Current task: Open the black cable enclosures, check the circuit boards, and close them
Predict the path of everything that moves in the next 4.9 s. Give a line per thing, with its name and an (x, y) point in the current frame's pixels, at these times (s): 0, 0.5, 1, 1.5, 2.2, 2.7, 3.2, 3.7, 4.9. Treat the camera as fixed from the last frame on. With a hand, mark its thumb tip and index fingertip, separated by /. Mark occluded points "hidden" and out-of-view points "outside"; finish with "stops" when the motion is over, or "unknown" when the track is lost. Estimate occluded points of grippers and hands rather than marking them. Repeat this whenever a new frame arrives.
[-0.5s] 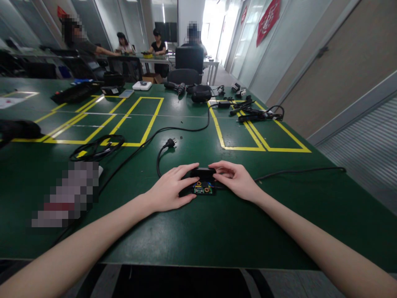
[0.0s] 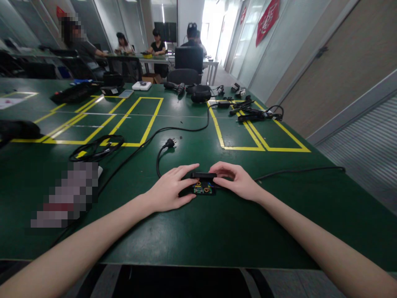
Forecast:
black cable enclosure with circuit board and power cord: (203, 190) (203, 189) (203, 189) (203, 184) (201, 186) (201, 187) (201, 187) (202, 189) (234, 151)
black plastic enclosure lid: (204, 175) (204, 179) (203, 183) (203, 180) (201, 182) (201, 184) (202, 184) (202, 186) (235, 148)
left hand: (192, 195)/(198, 184) (192, 193)/(190, 190) (192, 195)/(189, 185) (194, 185)/(197, 180) (197, 189)/(191, 186) (201, 192)/(199, 183) (200, 192)/(202, 179) (197, 190)/(200, 181) (192, 185)/(207, 171)
right hand: (212, 180)/(209, 176) (213, 184)/(212, 180) (214, 194)/(215, 192) (212, 189)/(204, 181) (206, 188)/(203, 182) (202, 194)/(206, 185) (203, 193)/(203, 184) (206, 190)/(203, 186) (244, 150)/(242, 155)

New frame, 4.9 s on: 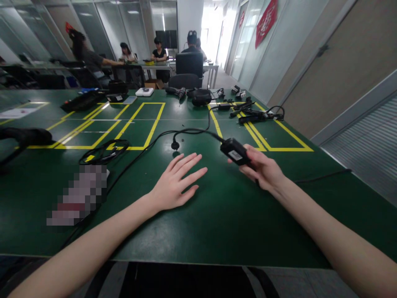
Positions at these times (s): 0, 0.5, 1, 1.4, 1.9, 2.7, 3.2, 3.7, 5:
black cable enclosure with circuit board and power cord: (234, 151) (303, 119) (276, 146) (274, 147) (274, 147) (274, 147) (275, 147) (275, 146) (200, 191)
black plastic enclosure lid: (235, 148) (303, 117) (276, 143) (274, 144) (274, 143) (281, 142) (283, 145) (284, 147) (198, 167)
left hand: (194, 185)/(208, 171) (198, 196)/(206, 188) (197, 197)/(204, 190) (198, 196)/(205, 191) (198, 196)/(205, 191) (197, 197)/(205, 191) (196, 197)/(204, 191) (197, 197)/(205, 191) (202, 208)/(206, 177)
right hand: (243, 150)/(243, 155) (298, 126)/(312, 130) (269, 150)/(277, 148) (268, 149)/(275, 147) (270, 149)/(275, 145) (283, 140)/(283, 143) (270, 146)/(293, 135) (273, 146)/(277, 141) (204, 194)/(196, 184)

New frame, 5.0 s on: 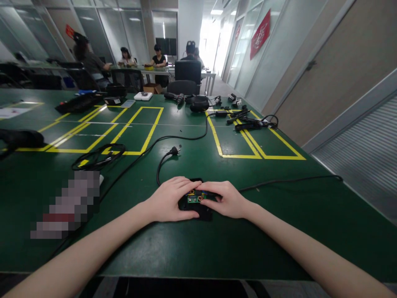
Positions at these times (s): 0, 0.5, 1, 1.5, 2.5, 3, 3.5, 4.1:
black cable enclosure with circuit board and power cord: (197, 199) (197, 198) (195, 190) (196, 188) (197, 196) stops
left hand: (199, 217)/(203, 184) (187, 202)/(201, 183) (183, 189)/(196, 182) (181, 184)/(187, 182) (182, 191)/(183, 194) (182, 194)/(183, 196) stops
right hand: (201, 202)/(193, 192) (199, 206)/(193, 188) (200, 191)/(197, 184) (207, 185)/(204, 182) (211, 192)/(209, 194) (209, 193)/(207, 195) (210, 193)/(208, 194) (209, 193)/(210, 198)

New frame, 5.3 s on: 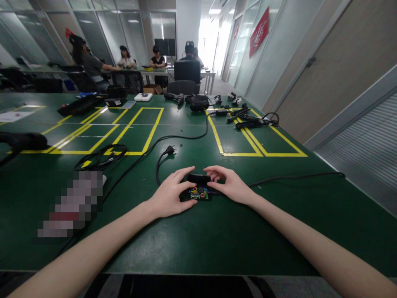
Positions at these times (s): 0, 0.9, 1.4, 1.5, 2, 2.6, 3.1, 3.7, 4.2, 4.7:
black plastic enclosure lid: (199, 179) (199, 182) (200, 186) (199, 187) (201, 190) (200, 190) (198, 191) (199, 191) (198, 189) (197, 188)
left hand: (192, 201)/(196, 189) (192, 200)/(196, 190) (193, 200)/(192, 197) (194, 200)/(187, 200) (194, 201)/(196, 190) (194, 196)/(197, 188) (198, 200)/(195, 192) (200, 201)/(197, 189) (201, 193)/(195, 199) (199, 199)/(194, 189)
right hand: (207, 184)/(202, 174) (208, 184)/(205, 178) (208, 189)/(209, 186) (208, 191)/(210, 188) (208, 202)/(205, 193) (206, 196)/(198, 189) (202, 197)/(197, 190) (201, 198)/(198, 190) (207, 194)/(201, 196) (204, 195)/(203, 191)

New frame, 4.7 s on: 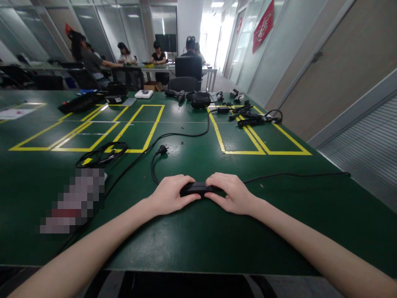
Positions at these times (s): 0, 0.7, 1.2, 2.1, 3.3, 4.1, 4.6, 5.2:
black cable enclosure with circuit board and power cord: (198, 190) (213, 174) (289, 135) (281, 149) (282, 153) (275, 153) (270, 152) (201, 204)
black plastic enclosure lid: (198, 186) (212, 172) (290, 132) (281, 148) (287, 148) (278, 153) (268, 155) (234, 163)
left hand: (200, 197)/(195, 187) (196, 190)/(201, 168) (195, 199)/(204, 191) (196, 200)/(202, 196) (196, 199)/(201, 197) (196, 199)/(200, 197) (196, 199)/(201, 197) (202, 211)/(202, 195)
right hand: (205, 193)/(204, 190) (215, 182)/(204, 166) (280, 137)/(287, 124) (275, 152)/(282, 144) (294, 147)/(293, 148) unknown

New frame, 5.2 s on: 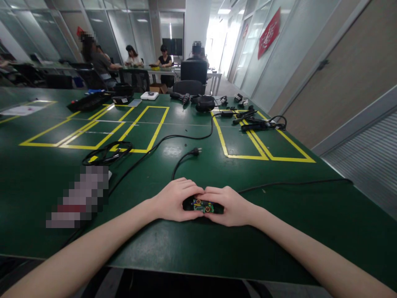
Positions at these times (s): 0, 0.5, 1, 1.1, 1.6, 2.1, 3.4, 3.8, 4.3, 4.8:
black cable enclosure with circuit board and power cord: (202, 206) (200, 196) (201, 192) (201, 191) (200, 187) (200, 187) (202, 192) (200, 189) stops
black plastic enclosure lid: (236, 167) (200, 174) stops
left hand: (203, 213)/(204, 197) (200, 207)/(206, 182) (195, 193)/(205, 183) (192, 189)/(203, 182) (186, 185)/(193, 183) (186, 182)/(190, 183) (188, 190)/(188, 193) (187, 186)/(188, 191) (186, 186)/(188, 191) (190, 188)/(196, 180)
right hand: (205, 214)/(194, 203) (204, 197)/(197, 188) (207, 197)/(201, 186) (207, 195)/(201, 185) (206, 191)/(200, 179) (218, 186)/(216, 187) (212, 196)/(214, 193) (211, 193)/(212, 191) (216, 192)/(211, 191) (210, 183)/(204, 173)

